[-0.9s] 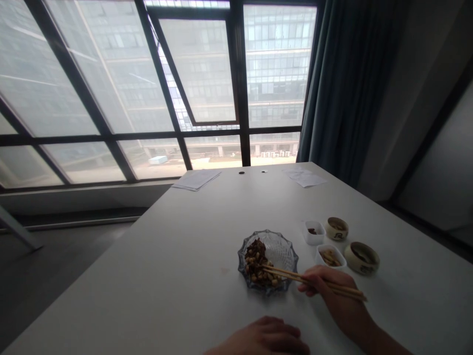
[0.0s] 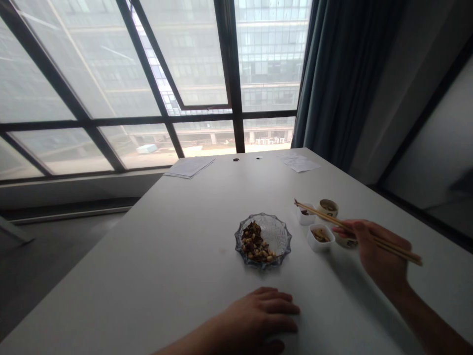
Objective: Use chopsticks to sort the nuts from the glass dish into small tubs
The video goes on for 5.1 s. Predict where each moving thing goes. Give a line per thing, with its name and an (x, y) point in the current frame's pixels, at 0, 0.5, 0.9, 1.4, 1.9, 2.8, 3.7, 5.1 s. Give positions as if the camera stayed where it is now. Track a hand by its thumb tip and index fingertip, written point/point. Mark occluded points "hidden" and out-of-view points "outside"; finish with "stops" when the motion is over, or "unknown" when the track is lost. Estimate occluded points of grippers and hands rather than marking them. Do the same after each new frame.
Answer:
pair of wooden chopsticks: (358, 232) (362, 230) (323, 256) (313, 261) (306, 264) (302, 259) (360, 234) (299, 257)
left hand: outside/(301, 336) (289, 352)/(301, 336) (289, 352)/(299, 337) (286, 338)/(295, 333) (284, 340)/(294, 329) (280, 337)/(291, 327) (282, 341)/(292, 328) (283, 341)/(294, 332)
right hand: (350, 221)/(344, 223) (353, 221)/(349, 223) (317, 250)/(313, 257) (301, 249)/(298, 261) (298, 257)/(291, 263) (302, 249)/(293, 258) (356, 221)/(348, 224) (305, 250)/(293, 253)

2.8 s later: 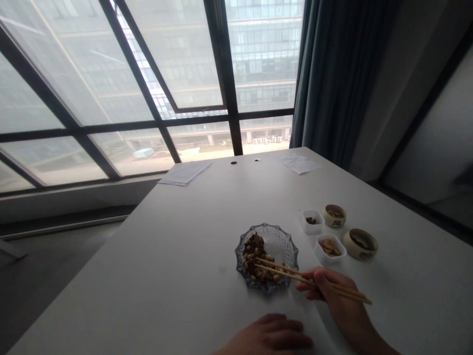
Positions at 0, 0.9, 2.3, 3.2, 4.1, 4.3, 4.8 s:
pair of wooden chopsticks: (313, 280) (377, 249) (309, 278) (368, 246) (309, 274) (311, 273) (320, 268)
right hand: (313, 270)/(303, 278) (371, 235)/(362, 237) (316, 271)/(301, 272) (368, 239)/(358, 235) (312, 272)/(301, 275) (313, 268)/(300, 271) (330, 262)/(316, 262)

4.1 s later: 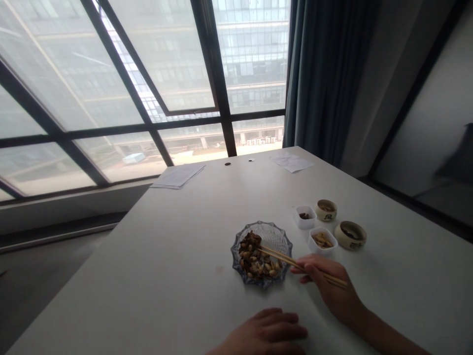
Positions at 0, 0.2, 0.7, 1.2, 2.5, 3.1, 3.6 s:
pair of wooden chopsticks: (303, 267) (305, 266) (313, 260) (357, 236) (310, 264) (360, 237) (332, 259)
right hand: (305, 264)/(296, 268) (306, 261)/(295, 265) (322, 254)/(309, 255) (362, 227)/(350, 229) (315, 262)/(302, 263) (366, 228)/(352, 229) (340, 250)/(326, 252)

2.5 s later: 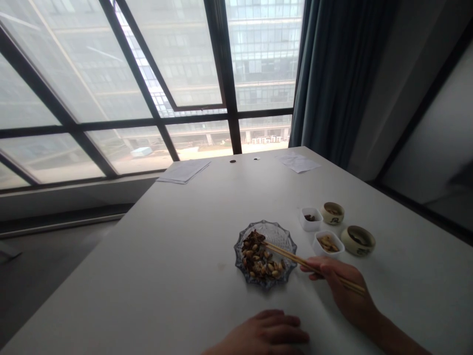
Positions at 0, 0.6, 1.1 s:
pair of wooden chopsticks: (315, 267) (370, 242) (339, 263)
right hand: (321, 265)/(306, 265) (377, 234)/(361, 234) (348, 255)/(333, 256)

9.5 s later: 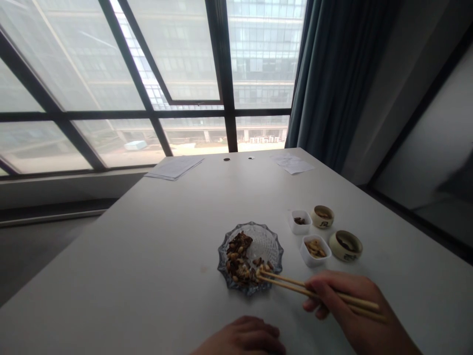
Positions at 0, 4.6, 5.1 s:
pair of wooden chopsticks: (321, 295) (334, 267) (356, 251)
right hand: (309, 281)/(303, 297) (341, 255)/(325, 260) (360, 244)/(347, 243)

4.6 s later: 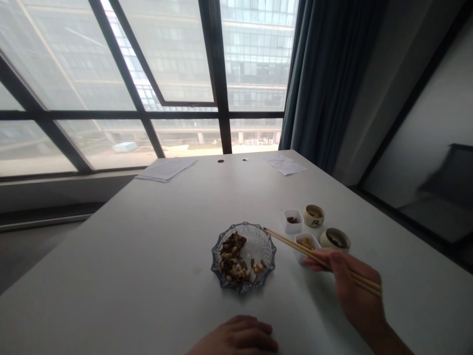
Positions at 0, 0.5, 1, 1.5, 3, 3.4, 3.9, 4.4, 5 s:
pair of wooden chopsticks: (323, 261) (343, 246) (302, 276) (298, 282) (349, 247) (312, 278) (307, 277) stops
right hand: (329, 250)/(315, 256) (346, 239)/(335, 240) (298, 270)/(295, 289) (296, 274)/(293, 294) (353, 237)/(338, 240) (311, 262)/(304, 276) (300, 266)/(294, 279) stops

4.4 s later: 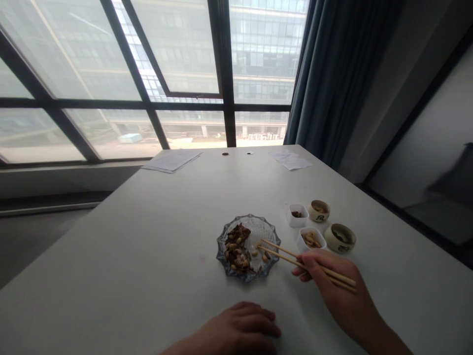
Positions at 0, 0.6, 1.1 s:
right hand: (302, 257)/(295, 268) (304, 258)/(296, 266) (303, 263)/(300, 280)

